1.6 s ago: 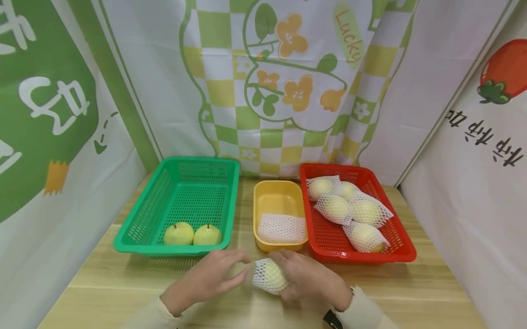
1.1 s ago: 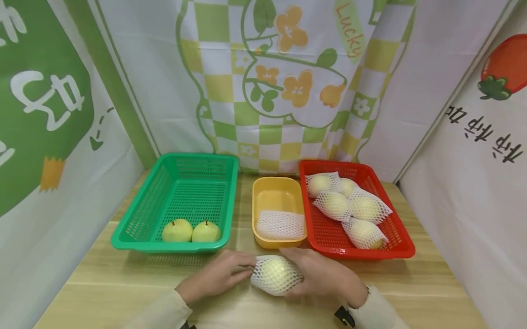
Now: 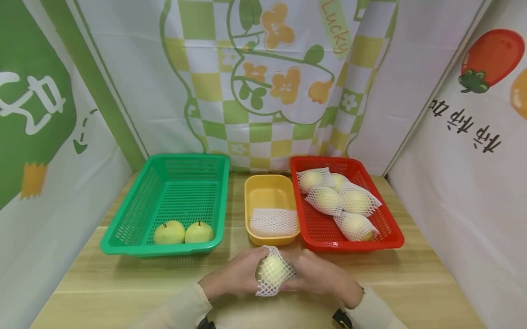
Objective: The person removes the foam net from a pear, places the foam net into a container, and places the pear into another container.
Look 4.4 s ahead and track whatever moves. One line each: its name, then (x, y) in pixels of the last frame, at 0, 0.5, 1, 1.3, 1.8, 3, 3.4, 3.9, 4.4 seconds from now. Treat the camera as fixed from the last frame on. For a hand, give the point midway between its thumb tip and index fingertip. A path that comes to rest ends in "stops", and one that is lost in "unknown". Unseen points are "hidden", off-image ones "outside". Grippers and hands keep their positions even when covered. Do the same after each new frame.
yellow pear: (273, 270) (265, 269) (251, 266) (247, 268) (247, 272) (240, 271) (239, 274) (212, 257) (156, 212)
white foam net: (274, 272) (275, 272) (286, 265) (290, 252) (281, 199) (265, 184) (265, 195) (265, 200) (268, 199)
left hand: (266, 273) (259, 266) (249, 266) (245, 265) (245, 270) (237, 269) (236, 270) (215, 254) (159, 209)
right hand: (267, 271) (278, 275) (289, 264) (296, 247) (284, 199) (265, 184) (268, 195) (267, 204) (279, 198)

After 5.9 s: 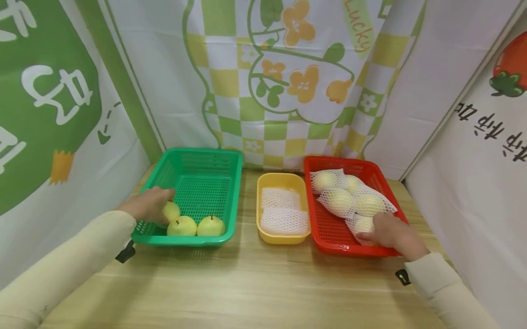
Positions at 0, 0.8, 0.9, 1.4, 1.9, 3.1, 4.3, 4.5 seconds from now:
yellow pear: (366, 228) (364, 227) (365, 227) (366, 213) (344, 219) (273, 275) (276, 279) (277, 279)
white foam net: (361, 228) (360, 227) (361, 227) (361, 212) (337, 218) (266, 275) (272, 278) (273, 278)
left hand: (167, 212) (174, 200) (178, 201) (227, 225) (236, 234) (237, 246) (250, 267) (257, 270)
right hand: (356, 235) (355, 234) (356, 233) (358, 220) (336, 222) (266, 272) (273, 275) (271, 275)

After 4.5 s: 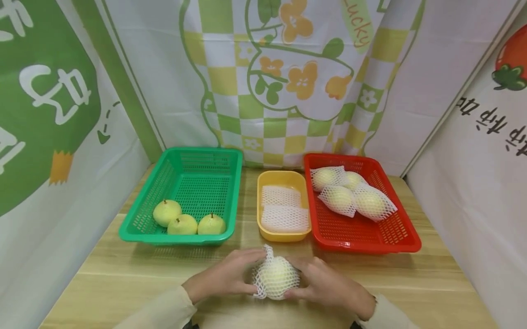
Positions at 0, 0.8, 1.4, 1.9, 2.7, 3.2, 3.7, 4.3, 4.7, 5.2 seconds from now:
yellow pear: (278, 277) (277, 275) (274, 278) (269, 275) (260, 274) (247, 268) (247, 272) stops
white foam net: (274, 276) (278, 276) (279, 277) (278, 276) (273, 277) (282, 273) (293, 226) (280, 179) (278, 190) (278, 196)
left hand: (258, 268) (270, 269) (268, 273) (260, 270) (258, 272) (246, 267) (245, 271) stops
right hand: (272, 273) (274, 274) (282, 275) (288, 278) (264, 272) (283, 271) (294, 221) (285, 179) (280, 189) (275, 203)

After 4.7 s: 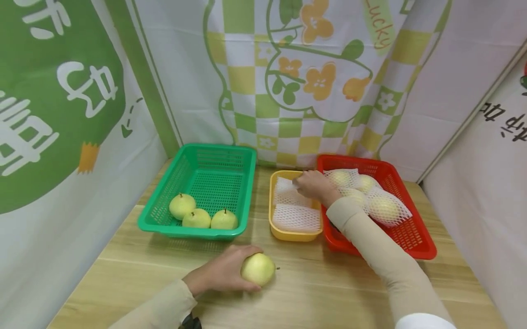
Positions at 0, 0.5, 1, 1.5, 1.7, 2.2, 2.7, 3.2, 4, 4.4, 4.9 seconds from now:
yellow pear: (259, 270) (258, 269) (257, 269) (257, 270) (257, 270) (255, 268) (228, 209) (214, 190) (211, 200) stops
left hand: (256, 268) (256, 269) (254, 267) (254, 269) (254, 270) (252, 266) (230, 209) (214, 190) (211, 200) (211, 197) (220, 187)
right hand: (292, 188) (287, 202) (291, 193) (302, 221) (305, 227) stops

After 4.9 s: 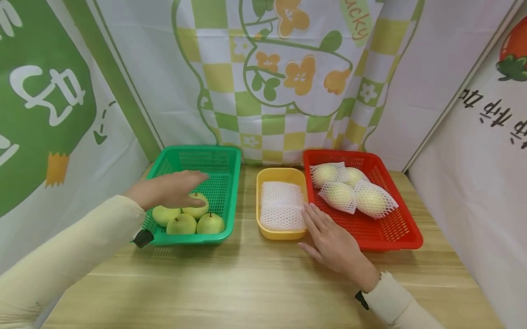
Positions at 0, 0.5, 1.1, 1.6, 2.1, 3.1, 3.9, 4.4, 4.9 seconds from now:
yellow pear: (371, 201) (371, 201) (371, 201) (371, 201) (371, 201) (367, 198) (325, 200) (282, 262) (279, 273)
white foam net: (375, 200) (375, 200) (375, 200) (375, 200) (375, 200) (363, 199) (318, 201) (274, 264) (272, 274)
left hand: (203, 190) (224, 216) (233, 226) unknown
right hand: (293, 227) (293, 227) (293, 227) (306, 214) (349, 189) (359, 203) (315, 200) (279, 260) (271, 273)

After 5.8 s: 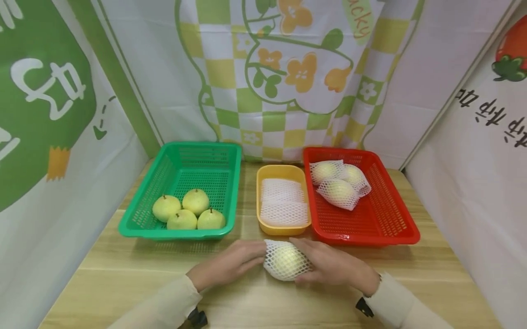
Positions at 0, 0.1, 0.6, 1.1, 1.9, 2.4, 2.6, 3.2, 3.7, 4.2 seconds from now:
yellow pear: (287, 261) (288, 261) (286, 262) (273, 261) (259, 262) stops
white foam net: (286, 260) (287, 260) (288, 261) (284, 261) (282, 262) (296, 252) (297, 224) (282, 178) (278, 179) (276, 189)
left hand: (264, 256) (268, 257) (275, 264) (265, 264) (256, 259) (248, 259) stops
right hand: (284, 256) (283, 256) (281, 258) (285, 260) (282, 263) (294, 246) (295, 219) (282, 176) (279, 177) (276, 195)

